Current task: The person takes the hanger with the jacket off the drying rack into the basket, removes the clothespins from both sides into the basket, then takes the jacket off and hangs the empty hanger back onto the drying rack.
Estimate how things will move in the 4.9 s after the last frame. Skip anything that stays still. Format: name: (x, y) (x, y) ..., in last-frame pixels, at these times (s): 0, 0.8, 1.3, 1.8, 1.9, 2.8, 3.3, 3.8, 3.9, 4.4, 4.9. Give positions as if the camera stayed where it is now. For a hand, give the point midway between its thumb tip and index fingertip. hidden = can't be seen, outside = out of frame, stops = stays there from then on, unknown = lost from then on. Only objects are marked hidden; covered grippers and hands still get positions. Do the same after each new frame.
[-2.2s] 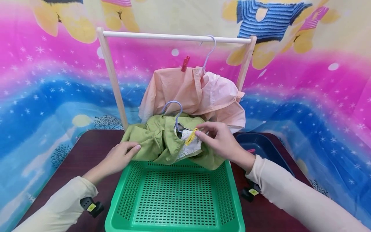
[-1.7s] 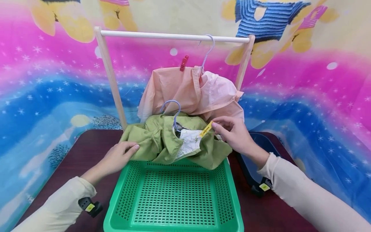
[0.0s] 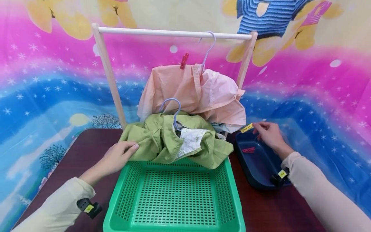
yellow clothespin: (247, 128) (248, 144) (248, 149) (249, 150) (249, 151) stops
left hand: (136, 151) (135, 151) (135, 151) (135, 151) (135, 151) (135, 152) (135, 152) (135, 152) (135, 152) (136, 153) (141, 144)
right hand: (255, 125) (255, 143) (255, 149) (258, 151) (258, 151) (257, 153) (256, 151) (259, 149) (260, 147) (258, 140) (242, 137)

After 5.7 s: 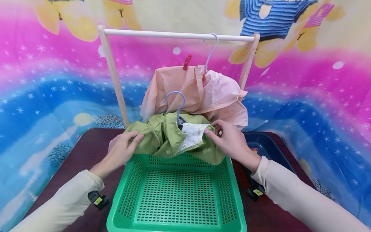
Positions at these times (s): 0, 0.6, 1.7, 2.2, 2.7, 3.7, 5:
blue wire hanger: (179, 122) (178, 116) (165, 120) (165, 119) (164, 118) (163, 117) (169, 121)
left hand: (140, 141) (141, 133) (128, 137) (128, 136) (129, 134) (129, 136) (133, 138)
right hand: (209, 130) (206, 123) (231, 129) (225, 125) (226, 127) (220, 136) (211, 170)

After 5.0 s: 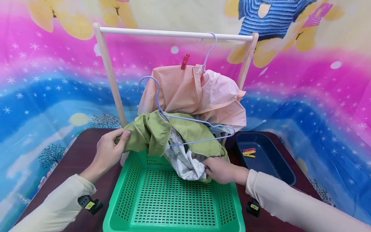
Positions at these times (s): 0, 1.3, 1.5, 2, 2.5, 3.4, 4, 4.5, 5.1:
green jacket: (173, 140) (173, 148) stops
blue wire hanger: (166, 121) (175, 137) (175, 139) (175, 140) (175, 138) (177, 136) (181, 136) (187, 133) (181, 135)
left hand: (130, 138) (132, 149) (133, 151) (135, 151) (147, 140) (148, 138) (132, 137) (121, 132) (136, 134)
right hand: (209, 171) (200, 179) (205, 169) (211, 151) (213, 151) (217, 151) (222, 150) (226, 146) (221, 150)

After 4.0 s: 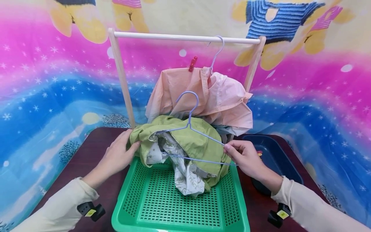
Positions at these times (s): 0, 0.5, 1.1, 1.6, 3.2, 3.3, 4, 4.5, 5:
green jacket: (180, 148) (178, 148) (180, 148) (179, 147) (179, 148) (179, 148) (180, 151) (179, 153) (178, 157)
blue wire hanger: (188, 136) (193, 133) (187, 135) (194, 133) (200, 131) (205, 129) (206, 121) stops
left hand: (140, 136) (130, 130) (144, 133) (133, 133) (129, 130) unknown
right hand: (227, 150) (232, 147) (227, 150) (234, 145) (242, 140) (244, 139) stops

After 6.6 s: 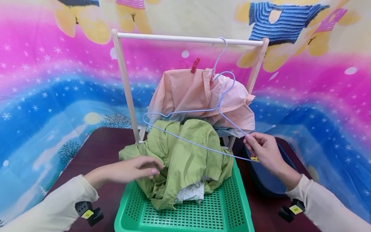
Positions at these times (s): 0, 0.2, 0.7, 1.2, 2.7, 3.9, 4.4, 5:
blue wire hanger: (209, 124) (209, 124) (205, 120) (204, 115) (190, 95) (171, 78) (164, 80) (166, 85)
left hand: (162, 170) (160, 166) (152, 152) (147, 147) (144, 143) stops
right hand: (248, 140) (248, 138) (246, 133) (244, 128) (228, 104) (206, 84) (198, 87) (197, 89)

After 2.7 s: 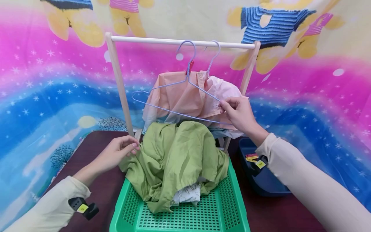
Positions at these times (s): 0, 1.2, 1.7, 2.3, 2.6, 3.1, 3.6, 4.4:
blue wire hanger: (185, 97) (166, 80) (159, 82) (161, 87) (162, 88) stops
left hand: (139, 145) (142, 143) (142, 144) (141, 145) (139, 145) (132, 147) (128, 147) (121, 146)
right hand: (222, 105) (200, 86) (193, 88) (191, 91) (196, 91) (218, 98) (219, 125) (219, 147)

